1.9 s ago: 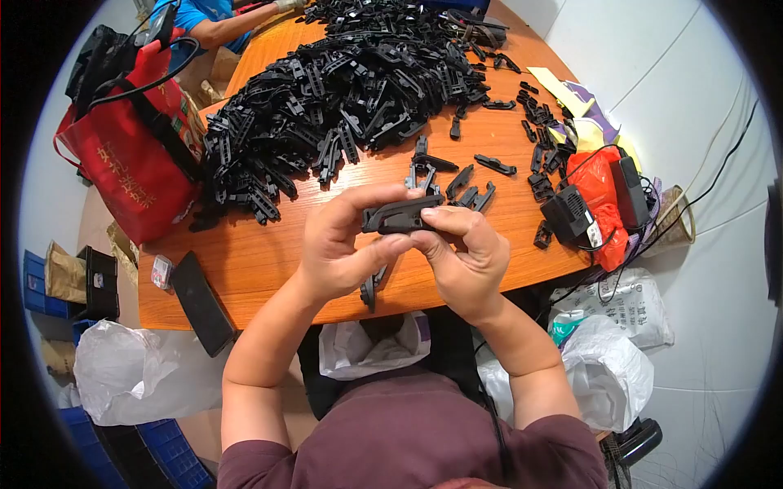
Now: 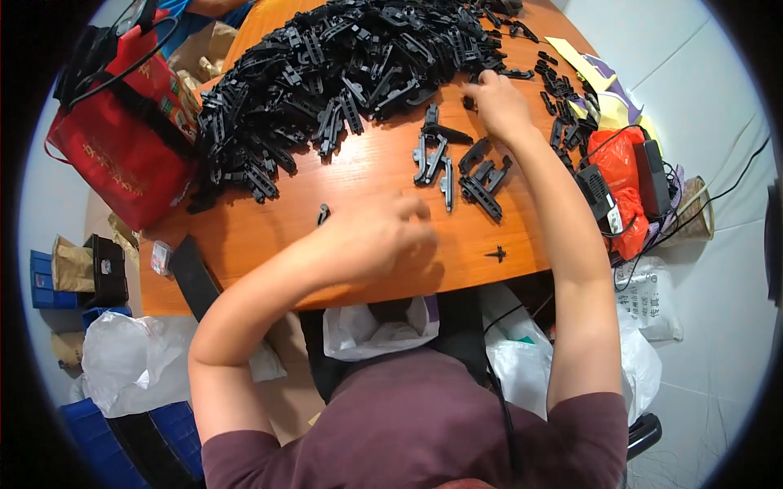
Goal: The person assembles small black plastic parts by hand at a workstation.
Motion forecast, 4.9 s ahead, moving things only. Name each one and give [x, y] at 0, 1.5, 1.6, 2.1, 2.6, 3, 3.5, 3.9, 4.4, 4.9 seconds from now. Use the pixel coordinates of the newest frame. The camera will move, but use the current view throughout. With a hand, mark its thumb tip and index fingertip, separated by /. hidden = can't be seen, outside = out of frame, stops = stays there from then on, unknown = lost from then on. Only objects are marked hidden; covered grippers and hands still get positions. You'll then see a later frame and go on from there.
heap of black plastic parts: [343, 76] [343, 76] [343, 76] [343, 76] [343, 76] [343, 76] [343, 76] [343, 76] [343, 76] [368, 69]
long black plastic part: hidden [408, 175] [403, 176] [405, 196] hidden hidden hidden hidden hidden hidden
small black plastic clip: [470, 101] [412, 191] [405, 192] [416, 204] hidden hidden hidden hidden hidden hidden
left hand: [400, 241]/[427, 233] [390, 192]/[403, 157] [401, 209]/[397, 159] [392, 220]/[390, 173] [428, 168]/[427, 154] [361, 194]/[362, 186] [426, 249]/[422, 183] [421, 238]/[428, 199] [401, 229]/[408, 185] [381, 89]/[359, 41]
right hand: [477, 95]/[468, 89] [419, 200]/[436, 178] [419, 202]/[436, 179] [409, 234]/[433, 180] [421, 304]/[420, 277] [418, 180]/[427, 140] [489, 50]/[487, 53] [531, 60]/[545, 62] [520, 32]/[527, 42] [462, 24]/[462, 31]

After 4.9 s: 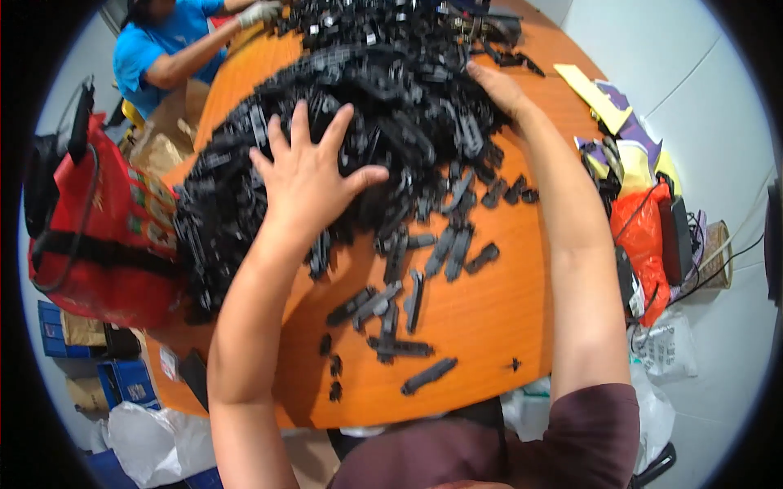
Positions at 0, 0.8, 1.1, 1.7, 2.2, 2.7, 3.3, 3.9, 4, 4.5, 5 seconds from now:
heap of black plastic parts: [355, 137] [332, 173] [338, 191] [319, 199] stops
long black plastic part: hidden [407, 430] [407, 430] [413, 429] [417, 429] [401, 440] [402, 446] [416, 437] hidden hidden hidden
small black plastic clip: hidden hidden hidden [467, 321] [414, 417] [408, 423] [430, 427] hidden hidden hidden hidden
long black plastic part: [429, 375] [429, 375] [429, 375] [429, 375] [429, 375] [429, 375] [429, 375] [429, 375] [444, 370] [356, 366] [415, 373]
left hand: [372, 172]/[339, 110] [381, 261]/[357, 232] [389, 316]/[372, 276] [399, 344]/[396, 340] [405, 408]/[418, 382] [413, 434]/[406, 410] [409, 425]/[408, 415] [426, 407]/[413, 378] [439, 384]/[423, 368] [369, 372]/[352, 355] [412, 354]/[407, 353]
right hand: [461, 62]/[460, 68] [460, 175]/[468, 157] [451, 234]/[456, 203] [471, 336]/[472, 319] [441, 411]/[429, 425] [432, 418]/[424, 429] [438, 418]/[437, 428] [436, 431]/[437, 423] [434, 426]/[437, 421] [467, 301]/[471, 295] [435, 375]/[444, 370]

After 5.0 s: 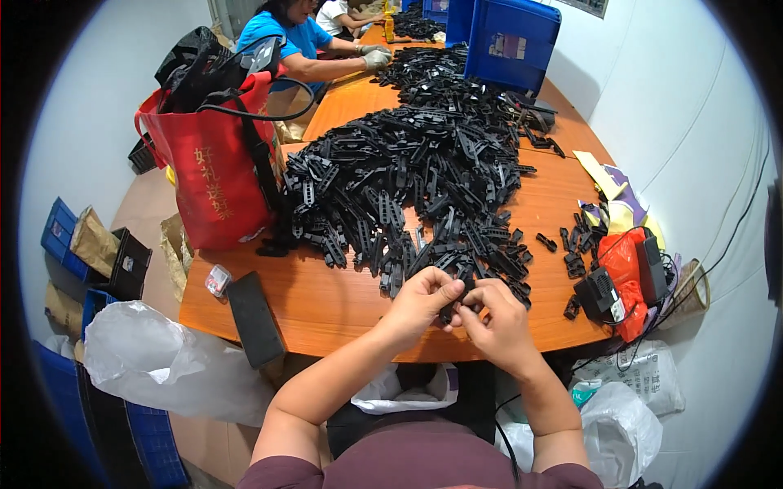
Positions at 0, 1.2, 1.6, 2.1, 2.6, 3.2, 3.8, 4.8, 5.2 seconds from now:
long black plastic part: [454, 300] [476, 301] [435, 372] hidden hidden hidden hidden hidden hidden
small black plastic clip: [449, 315] [479, 315] hidden hidden hidden hidden hidden hidden hidden
long black plastic part: [472, 305] [472, 305] [472, 305] [464, 281] [454, 290] [458, 306] hidden hidden hidden
small black plastic clip: hidden hidden hidden [496, 279] [468, 305] [465, 317] hidden hidden hidden
long black plastic part: hidden hidden hidden hidden hidden hidden hidden [465, 282] [457, 297]
small black plastic clip: hidden hidden hidden hidden hidden hidden hidden [467, 293] [474, 309]
left hand: [457, 278]/[450, 286] [465, 323]/[469, 290] [436, 336]/[443, 292] [462, 297]/[457, 285] [455, 292]/[454, 282] [453, 326]/[459, 294] [454, 282]/[447, 268] [444, 286]/[465, 264] [464, 318]/[466, 285]
right hand: [467, 304]/[475, 298] [471, 323]/[497, 276] [439, 380]/[447, 362] [493, 290]/[500, 287] [481, 313]/[480, 296] [469, 318]/[477, 293] [476, 318]/[478, 309] [471, 305]/[481, 291] [468, 315]/[481, 285]

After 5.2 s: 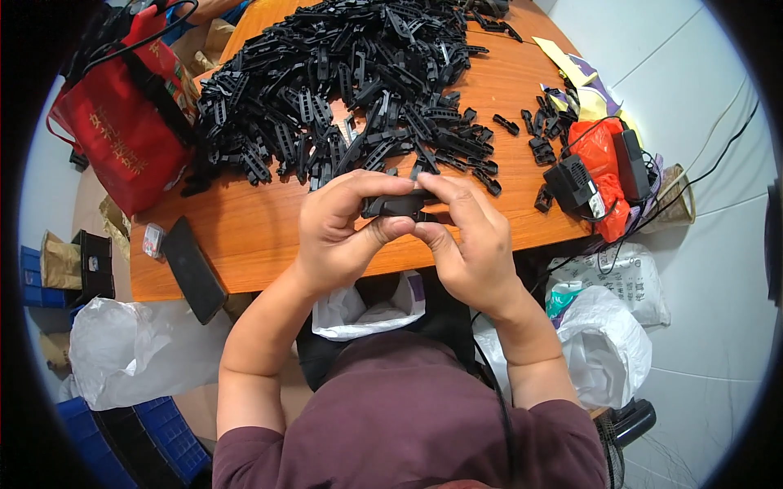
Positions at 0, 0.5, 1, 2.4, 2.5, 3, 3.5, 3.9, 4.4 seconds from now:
long black plastic part: hidden [384, 178] [387, 150] hidden hidden hidden hidden hidden hidden
long black plastic part: hidden hidden hidden [389, 176] [389, 176] [386, 183] [401, 188] [401, 198] [402, 280]
small black plastic clip: hidden hidden hidden [490, 181] [490, 181] [484, 168] [394, 211] [415, 214] hidden
left hand: [411, 228]/[406, 185] [400, 191]/[392, 172] [397, 167]/[387, 141] [384, 188]/[376, 176] [385, 190]/[376, 180] [401, 183]/[382, 169] [400, 192]/[405, 177] [406, 237]/[404, 183] [368, 199]/[363, 178]
right hand: [416, 223]/[426, 182] [406, 299]/[406, 279] [455, 170]/[459, 166] [406, 299]/[408, 277] [421, 266]/[425, 250] [474, 173]/[480, 156] [419, 211]/[419, 199] [423, 220]/[428, 190] [425, 282]/[425, 264]

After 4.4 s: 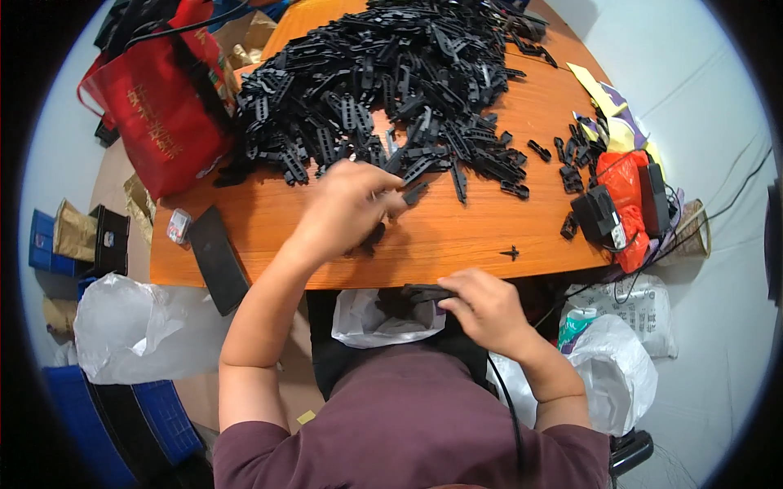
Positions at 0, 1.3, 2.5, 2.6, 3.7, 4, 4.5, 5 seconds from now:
long black plastic part: [412, 194] [451, 225] hidden hidden hidden hidden hidden hidden
long black plastic part: hidden hidden [401, 165] [408, 167] [456, 205] [448, 241] hidden hidden
small black plastic clip: hidden hidden hidden hidden [450, 223] [453, 245] hidden hidden
left hand: [403, 211]/[399, 190] [440, 246]/[451, 206] [397, 161]/[394, 144] [403, 160]/[400, 135] [445, 247]/[450, 194] [433, 262]/[443, 221] [418, 184]/[416, 159] [422, 180]/[423, 156]
right hand: [450, 297]/[452, 280] [460, 249]/[468, 222] [521, 173]/[516, 161] [521, 173]/[516, 162] [464, 232]/[469, 221] [453, 254]/[458, 226] [504, 193]/[501, 185] [507, 178]/[517, 170]

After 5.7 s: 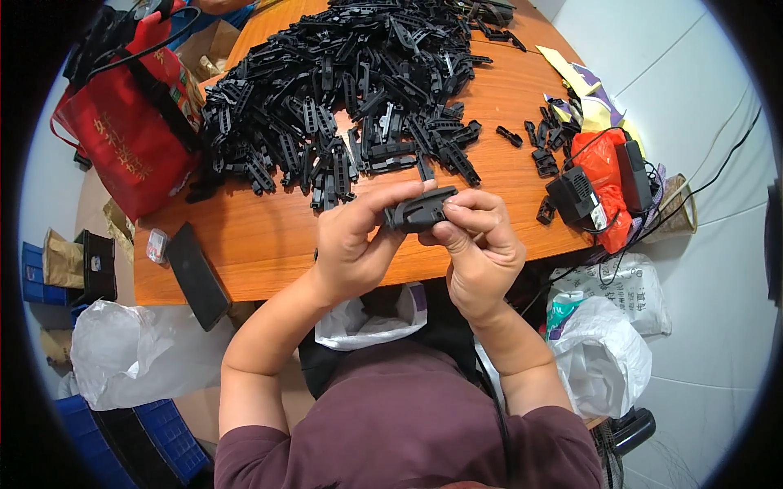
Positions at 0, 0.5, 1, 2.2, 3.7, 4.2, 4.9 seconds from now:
long black plastic part: [420, 204] [407, 225] hidden hidden hidden hidden hidden
small black plastic clip: [423, 219] [417, 233] hidden hidden hidden hidden hidden
long black plastic part: hidden hidden hidden hidden hidden [370, 182] [401, 199]
small black plastic clip: hidden hidden hidden [471, 134] [471, 134] [468, 124] [409, 209]
left hand: [409, 221]/[418, 180] [403, 249]/[402, 203] [350, 171]/[330, 172] [380, 193]/[385, 152] [331, 199]/[331, 185] [363, 180]/[359, 173] [390, 216]/[377, 191]
right hand: [433, 231]/[443, 216] [409, 248]/[429, 211] [413, 252]/[415, 239] [404, 211]/[409, 190] [430, 239]/[430, 232] [473, 132]/[476, 123] [418, 229]/[422, 206]

